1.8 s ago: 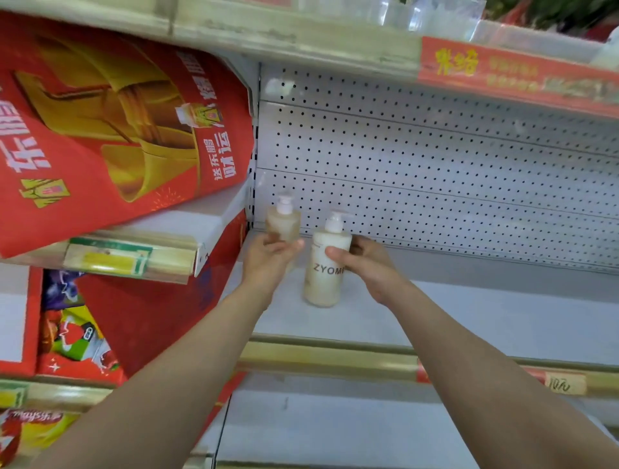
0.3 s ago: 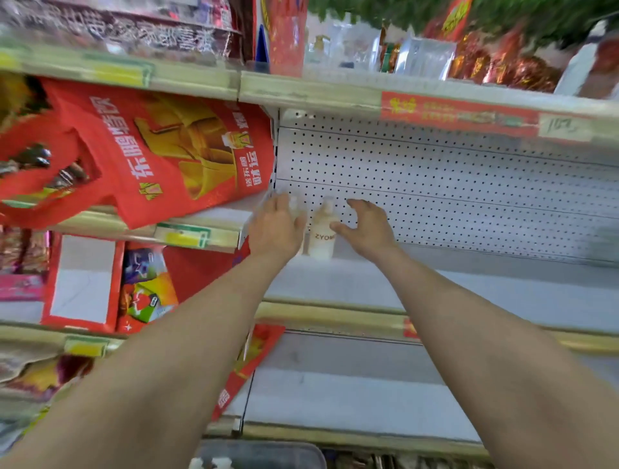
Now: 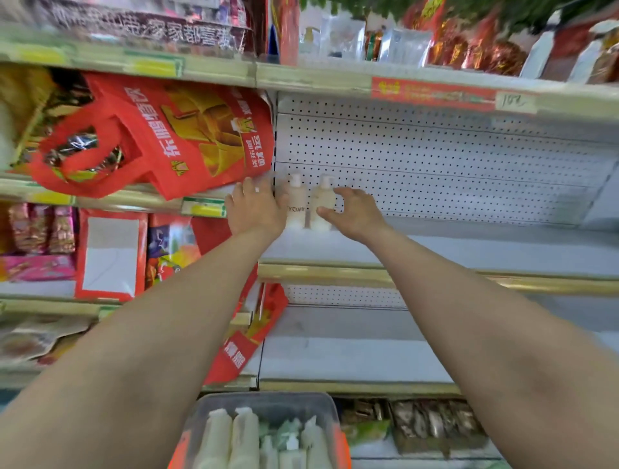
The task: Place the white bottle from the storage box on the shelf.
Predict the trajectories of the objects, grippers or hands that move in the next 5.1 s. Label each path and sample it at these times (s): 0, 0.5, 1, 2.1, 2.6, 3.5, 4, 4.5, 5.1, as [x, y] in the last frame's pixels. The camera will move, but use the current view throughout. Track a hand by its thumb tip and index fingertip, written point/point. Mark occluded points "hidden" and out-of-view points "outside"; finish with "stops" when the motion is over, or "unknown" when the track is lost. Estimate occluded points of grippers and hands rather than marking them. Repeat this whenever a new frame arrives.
white ZYOME pump bottle: [292, 456] [292, 456] [292, 456] [298, 456] [308, 457] [309, 441] [313, 439] [317, 432] [326, 382]
white ZYOME pump bottle: [245, 440] [245, 440] [245, 440] [256, 446] outside outside outside outside [278, 397]
left hand: [281, 193]/[266, 181] [259, 308]/[242, 297] [258, 438]/[236, 430] [271, 455]/[241, 438] outside/[251, 468] outside/[248, 466] [280, 468]/outside [293, 468]/outside [288, 396]/[283, 393]
right hand: [319, 208]/[336, 190] [301, 314]/[319, 297] [290, 436]/[303, 429] [280, 430]/[294, 432] [289, 410]/[303, 425] [273, 394]/[287, 372] [297, 444]/[318, 424] [301, 424]/[309, 425] [316, 372]/[317, 374]

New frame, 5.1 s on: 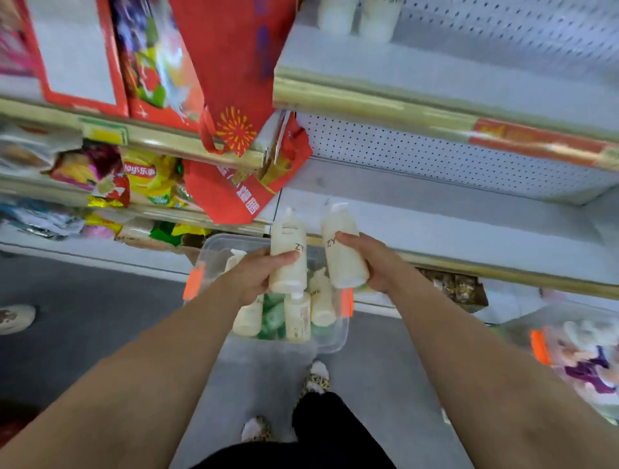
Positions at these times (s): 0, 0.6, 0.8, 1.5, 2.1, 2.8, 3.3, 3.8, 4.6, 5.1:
white ZYOME pump bottle: [343, 249] [469, 48] [476, 30] [432, 15] [433, 8] outside stops
white ZYOME pump bottle: [288, 254] [362, 71] [367, 47] [373, 27] [381, 27] [346, 27] [341, 19] [342, 4] stops
white ZYOME pump bottle: [298, 315] [298, 315] [298, 315] [298, 315] [298, 315] [298, 315] [298, 315] [298, 315] [296, 318] [296, 298]
white ZYOME pump bottle: [235, 265] [235, 265] [235, 265] [235, 265] [235, 265] [235, 265] [235, 265] [235, 265] [239, 278] [244, 281]
left hand: [298, 256]/[293, 252] [403, 53]/[383, 69] [403, 30]/[389, 36] [408, 6]/[392, 14] [411, 2]/[393, 10] [319, 30]/[309, 31] [285, 55]/[261, 39] [267, 127]/[247, 119] [251, 295]/[223, 286] [253, 276]/[246, 285]
right hand: [334, 238]/[333, 239] [462, 42]/[461, 34] [465, 24]/[484, 8] [425, 17]/outside outside/[454, 6] outside outside [316, 116]/[339, 102] [282, 312]/[300, 299] [296, 282]/[303, 273]

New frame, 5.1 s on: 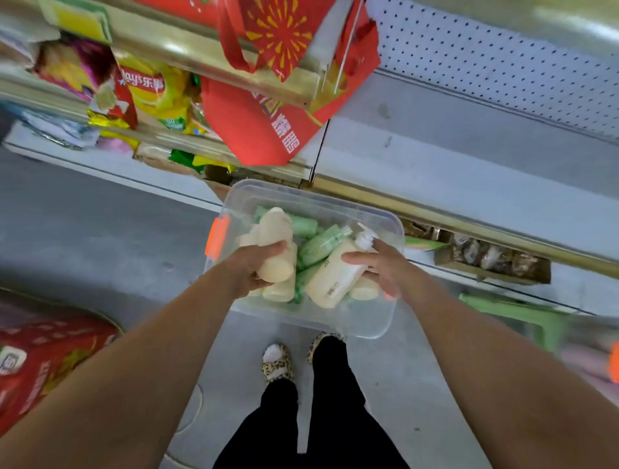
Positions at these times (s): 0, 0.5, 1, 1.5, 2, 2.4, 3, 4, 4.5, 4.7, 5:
white ZYOME pump bottle: [338, 273] [451, 265] hidden hidden outside outside hidden outside outside stops
white ZYOME pump bottle: [276, 246] [320, 232] hidden outside outside hidden hidden outside outside stops
left hand: [288, 244]/[278, 249] [323, 227]/[331, 206] [548, 96]/[484, 61] outside outside outside unknown
right hand: [342, 261]/[350, 243] [467, 195]/[439, 179] outside unknown

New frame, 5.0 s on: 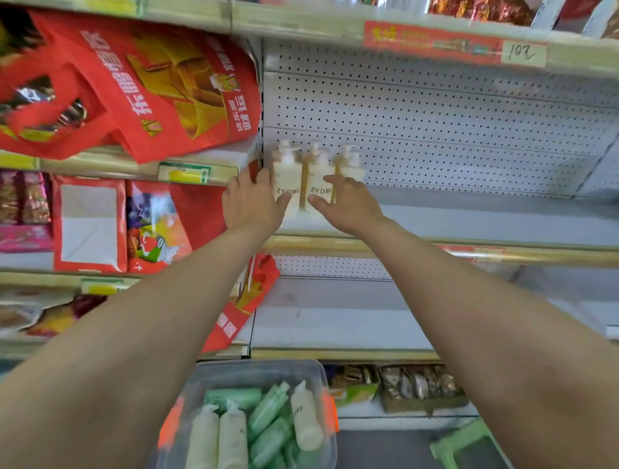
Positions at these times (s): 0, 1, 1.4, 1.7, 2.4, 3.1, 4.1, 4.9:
white ZYOME pump bottle: [307, 418] [301, 405] [300, 408] [294, 407] [320, 258] [289, 191] [284, 183] [287, 183]
white ZYOME pump bottle: [232, 438] [234, 428] [235, 432] [244, 426] [250, 297] [258, 242] [311, 201] [327, 192]
left hand: [287, 191]/[263, 172] [249, 439]/[227, 436] [259, 433]/[223, 439] [254, 408]/[244, 426] [267, 310]/[262, 297] [269, 256]/[259, 248] [321, 210]/[317, 207] [300, 188]/[273, 171]
right hand: [311, 194]/[327, 177] [287, 404]/[309, 401] [285, 421]/[311, 399] [281, 405]/[299, 404] [314, 269]/[314, 255] [277, 209]/[297, 185] [306, 191]/[309, 191] [319, 194]/[333, 172]

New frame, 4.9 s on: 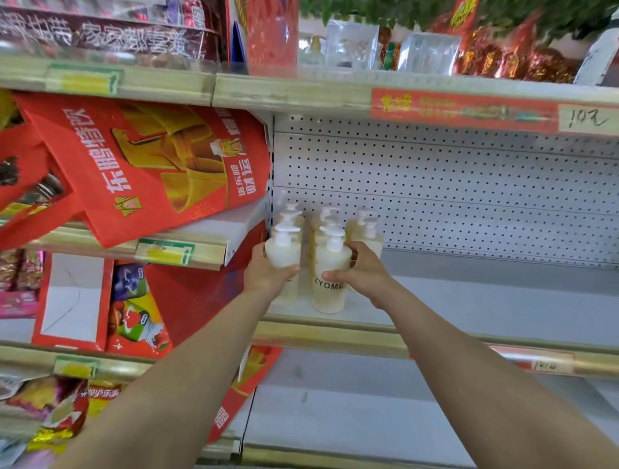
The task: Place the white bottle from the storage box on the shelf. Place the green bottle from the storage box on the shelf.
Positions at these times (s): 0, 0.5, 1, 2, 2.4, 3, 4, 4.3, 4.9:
white ZYOME pump bottle: outside outside outside outside outside outside [316, 376] [366, 315] [387, 282]
green bottle: outside outside outside outside outside outside [404, 355] [445, 305] [444, 261]
left hand: [299, 267]/[271, 245] [299, 275]/[269, 256] [220, 260]/[189, 240] outside outside outside [325, 365]/[335, 363] [390, 320]/[368, 302] [406, 290]/[370, 265]
right hand: [322, 277]/[341, 247] [322, 262]/[353, 236] [268, 270]/[289, 242] outside outside outside [398, 325]/[394, 328] [440, 277]/[431, 285] [438, 247]/[433, 242]

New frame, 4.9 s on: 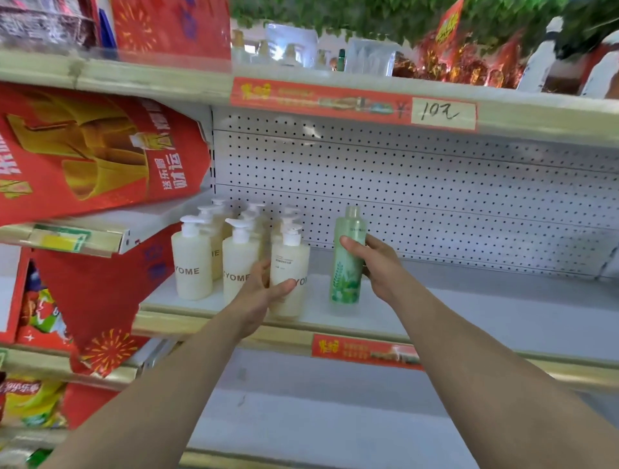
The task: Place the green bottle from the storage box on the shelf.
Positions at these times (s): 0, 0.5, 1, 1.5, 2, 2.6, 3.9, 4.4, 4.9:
white ZYOME pump bottle: [288, 277] [289, 279] [286, 277] [282, 275] [282, 273] [281, 272] [257, 285] hidden hidden
green bottle: [348, 257] [331, 266] [331, 266] [329, 265] [321, 247] [318, 242] [270, 241] hidden hidden
left hand: [298, 284]/[281, 261] [290, 289]/[288, 264] [297, 299]/[269, 276] [296, 279]/[264, 241] [293, 270]/[271, 247] [291, 267]/[269, 244] [97, 444]/[87, 422] outside outside
right hand: [339, 242]/[342, 239] [322, 262]/[332, 246] [321, 260]/[331, 247] [323, 268]/[331, 245] [314, 248]/[324, 232] [313, 242]/[327, 232] [164, 460]/[207, 430] outside outside

